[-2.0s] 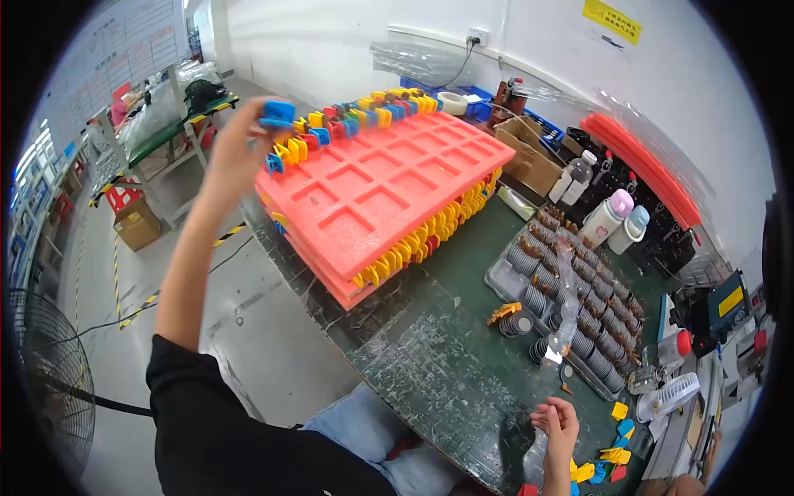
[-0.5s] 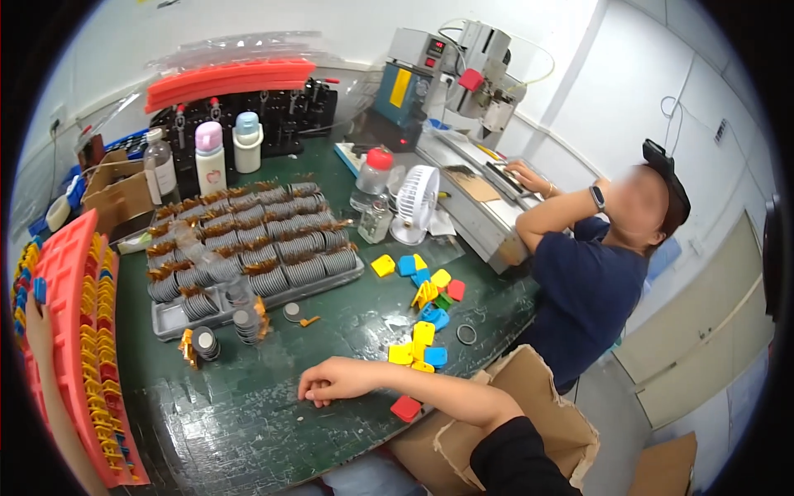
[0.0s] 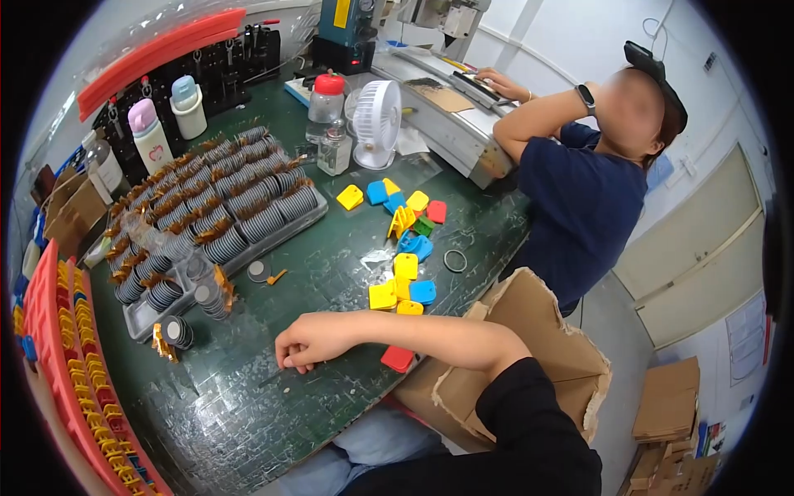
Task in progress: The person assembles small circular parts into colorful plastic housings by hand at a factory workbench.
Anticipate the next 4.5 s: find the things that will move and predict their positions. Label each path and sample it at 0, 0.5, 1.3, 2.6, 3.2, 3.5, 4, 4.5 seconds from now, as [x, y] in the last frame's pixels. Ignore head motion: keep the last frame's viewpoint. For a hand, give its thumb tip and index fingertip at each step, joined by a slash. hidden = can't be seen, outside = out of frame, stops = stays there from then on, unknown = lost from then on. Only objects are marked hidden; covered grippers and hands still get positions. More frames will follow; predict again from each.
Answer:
blue plastic clip: hidden hidden [34, 337] [31, 296] hidden hidden hidden hidden
right hand: [288, 363]/[289, 364] [295, 364]/[295, 365] [300, 352]/[296, 356] [289, 359]/[289, 365] [432, 352]/[425, 339] [443, 287]/[447, 281] [447, 270]/[447, 225] [338, 374]/[286, 329]

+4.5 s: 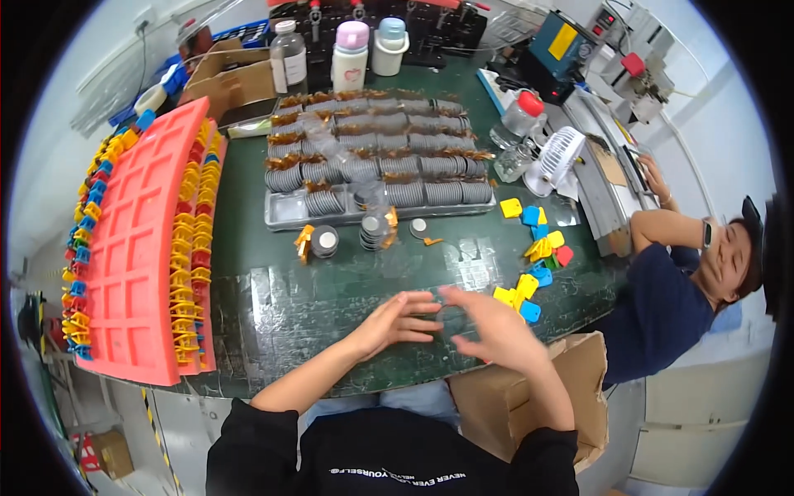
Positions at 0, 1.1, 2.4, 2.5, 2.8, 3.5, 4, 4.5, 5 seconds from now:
black round disc with flex cable: [419, 228] [434, 265] [411, 295] [411, 295] stops
right hand: [459, 339]/[448, 288] [456, 263]/[450, 261] [426, 317]/[434, 319] [426, 316]/[434, 318] [426, 315]/[432, 317] [426, 316]/[428, 310] [428, 318]/[421, 306] stops

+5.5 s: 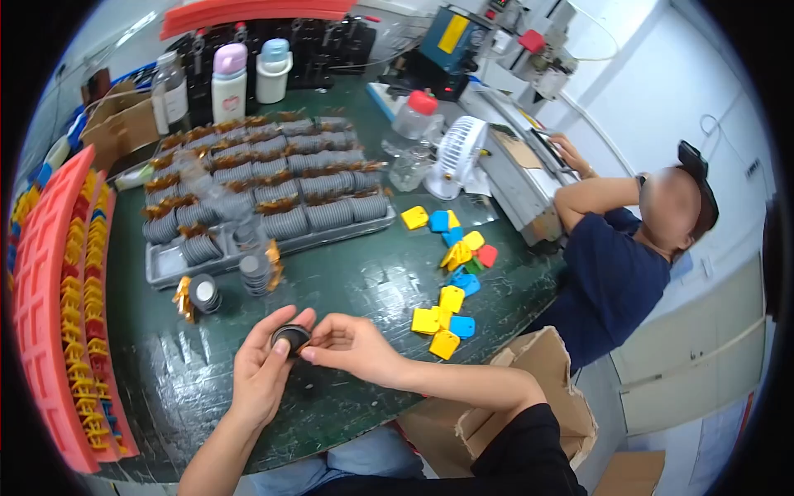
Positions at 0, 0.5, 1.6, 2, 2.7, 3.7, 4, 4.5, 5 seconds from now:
left hand: [287, 340]/[293, 308] [285, 345]/[288, 317] [285, 342]/[291, 317] [282, 338]/[290, 318] [292, 337]/[298, 317] [296, 340]/[304, 322] [293, 338]/[303, 324] stops

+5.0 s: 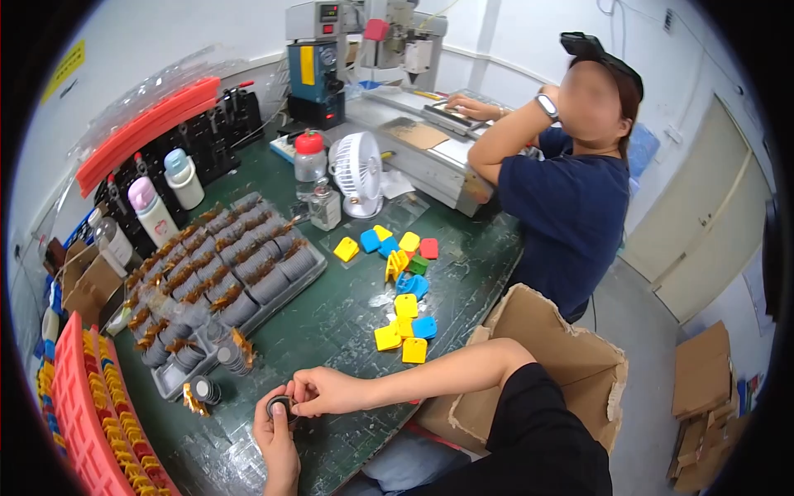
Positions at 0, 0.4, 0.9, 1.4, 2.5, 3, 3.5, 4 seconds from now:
thin metal ring: [280, 408] [281, 411] [283, 410] [282, 410] [290, 412] [303, 433] stops
black round disc with flex cable: [280, 408] [281, 411] [283, 410] [282, 410] [290, 412] [303, 433] stops
left hand: [276, 401]/[281, 387] [276, 405]/[280, 390] [278, 404]/[283, 391] [275, 404]/[282, 392] [270, 412]/[287, 380] [289, 408]/[317, 391] stops
right hand: [294, 411]/[304, 401] [295, 413]/[303, 404] [298, 413]/[305, 403] [294, 411]/[303, 402] [304, 417]/[308, 402] [328, 443]/[327, 429] stops

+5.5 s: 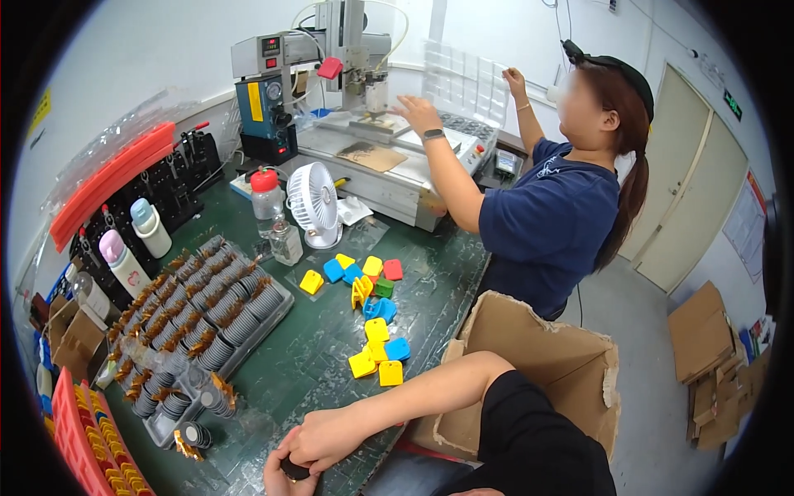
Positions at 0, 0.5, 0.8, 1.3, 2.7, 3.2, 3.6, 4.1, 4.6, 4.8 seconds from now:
thin metal ring: [295, 467] [294, 468] [294, 468] [295, 467] [299, 464] [302, 467] [276, 468] [266, 469] [256, 469] [252, 469]
black round disc with flex cable: [295, 467] [294, 468] [294, 468] [295, 467] [299, 464] [302, 467] [276, 468] [266, 469] [256, 469] [252, 469]
left hand: [282, 447]/[297, 433] [282, 447]/[295, 432] [279, 447]/[294, 433] [280, 445]/[295, 431] [291, 444]/[307, 427] [293, 447]/[307, 430] [267, 441]/[286, 430] [253, 437]/[263, 426] [251, 438]/[262, 423] [248, 442]/[257, 426]
right hand: [320, 472]/[315, 459] [321, 471]/[319, 459] [320, 471]/[318, 460] [322, 469]/[320, 458] [274, 375]/[287, 368] [282, 389]/[295, 381] [292, 389]/[302, 381] [288, 420]/[283, 402] [288, 423]/[279, 406] [285, 424]/[269, 413]

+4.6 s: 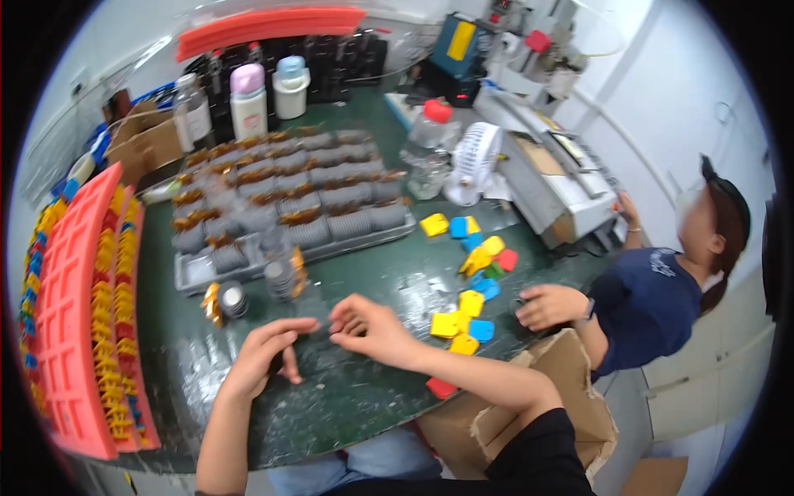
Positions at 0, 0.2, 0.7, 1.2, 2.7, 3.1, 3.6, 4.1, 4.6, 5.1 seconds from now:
thin metal ring: [273, 367] [269, 365] [275, 363] [276, 366] [286, 366] [286, 370] [286, 369] [287, 370] [297, 303] [325, 300]
black round disc with flex cable: [273, 367] [269, 365] [275, 363] [276, 366] [286, 366] [286, 370] [286, 369] [287, 370] [297, 303] [325, 300]
clear plastic film strip: [252, 221] [252, 221] [252, 221] [252, 221] [258, 224] [279, 240] [293, 235] [318, 231] [302, 236] [315, 241]
left hand: [290, 335]/[309, 325] [284, 337]/[301, 324] [290, 336]/[305, 320] [292, 343]/[307, 321] [299, 341]/[317, 331] [300, 341]/[316, 333] [299, 342]/[316, 334] [301, 342]/[317, 331] [311, 278]/[315, 245] [332, 276]/[336, 252]
right hand: [335, 338]/[336, 318] [331, 338]/[323, 319] [336, 329]/[335, 318] [334, 331]/[339, 319] [381, 303]/[380, 295] [380, 300]/[380, 290] [377, 283]/[376, 271] [419, 232]/[423, 221] [385, 283]/[385, 270] [406, 276]/[404, 257]

